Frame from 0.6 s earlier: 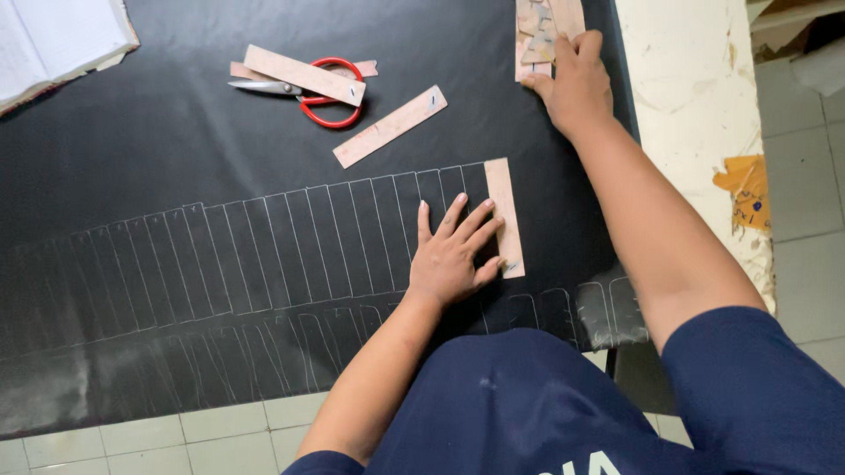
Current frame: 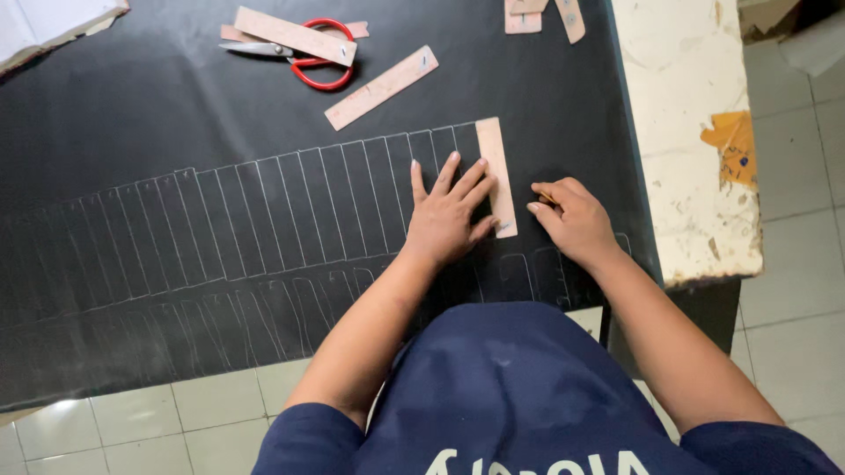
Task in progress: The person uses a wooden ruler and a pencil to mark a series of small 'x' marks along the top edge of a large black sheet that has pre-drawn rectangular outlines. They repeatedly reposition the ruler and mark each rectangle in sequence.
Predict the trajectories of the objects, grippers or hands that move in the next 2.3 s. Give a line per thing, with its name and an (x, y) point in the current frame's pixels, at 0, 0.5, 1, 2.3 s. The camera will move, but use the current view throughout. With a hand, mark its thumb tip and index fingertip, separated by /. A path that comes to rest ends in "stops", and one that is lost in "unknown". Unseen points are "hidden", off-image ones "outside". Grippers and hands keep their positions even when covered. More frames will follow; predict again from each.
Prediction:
wooden ruler strip: (496, 177) (519, 174) stops
left hand: (495, 220)/(493, 175) (513, 219)/(511, 170) (516, 215)/(511, 173) (516, 215)/(518, 176)
right hand: (532, 205)/(533, 186) (532, 230)/(532, 190) (538, 224)/(533, 190) (553, 133)/(547, 133)

